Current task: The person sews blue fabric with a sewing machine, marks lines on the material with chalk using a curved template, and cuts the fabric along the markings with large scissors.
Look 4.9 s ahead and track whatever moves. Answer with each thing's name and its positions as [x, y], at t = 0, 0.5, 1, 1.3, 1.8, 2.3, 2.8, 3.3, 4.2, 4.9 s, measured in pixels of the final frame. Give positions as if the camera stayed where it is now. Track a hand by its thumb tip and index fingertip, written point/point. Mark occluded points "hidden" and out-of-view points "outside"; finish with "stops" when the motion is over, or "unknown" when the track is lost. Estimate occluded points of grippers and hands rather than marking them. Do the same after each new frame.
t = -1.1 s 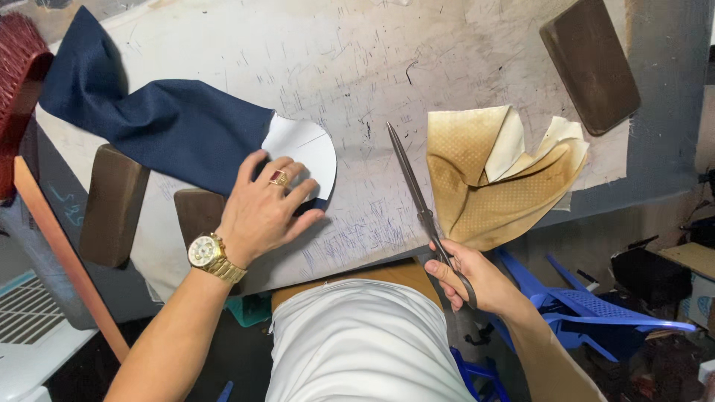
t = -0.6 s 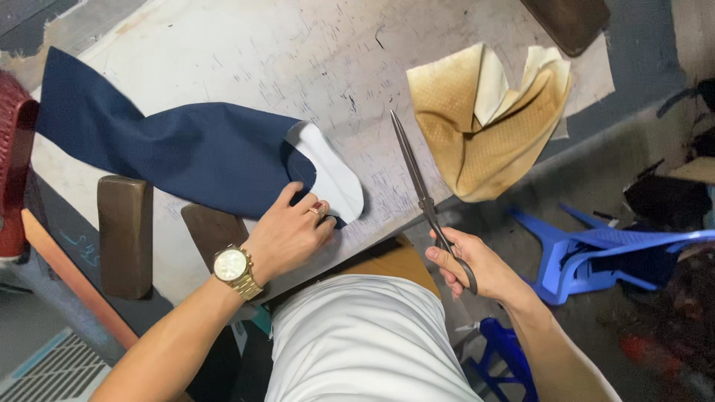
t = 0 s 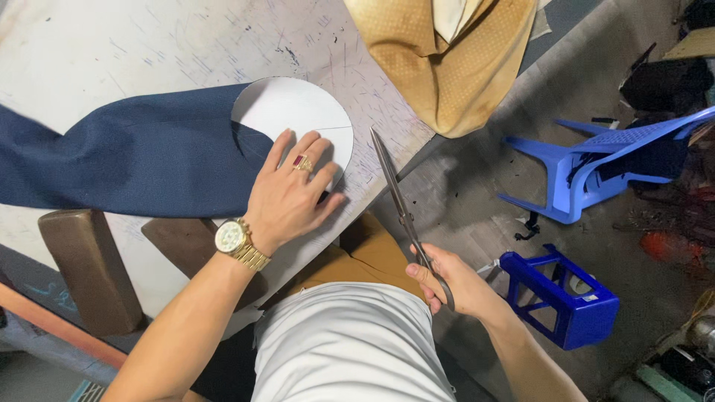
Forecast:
large dark metal scissors: [407, 220] [370, 221] [357, 211] [355, 211] [359, 213] [360, 214] [423, 188] outside outside outside
navy blue fabric piece with white curved facing: [151, 154] [166, 150] [165, 148] [168, 148] [166, 150] [164, 150] [159, 154] [150, 157] [150, 156] [134, 162]
left hand: [344, 192]/[336, 166] [324, 172]/[324, 176] [325, 173]/[323, 175] [328, 173]/[322, 175] [328, 175]/[322, 175] [328, 175]/[322, 175] [345, 187]/[354, 169] [291, 199]/[291, 191] [286, 207]/[294, 189] [282, 210]/[287, 207]
right hand: [409, 269]/[405, 257] [366, 271]/[364, 266] [351, 264]/[353, 263] [345, 262]/[349, 260] [353, 266]/[357, 267] [355, 265]/[361, 269] [421, 239]/[428, 227] [428, 68]/[442, 59] [429, 32]/outside [344, 177]/[313, 152]

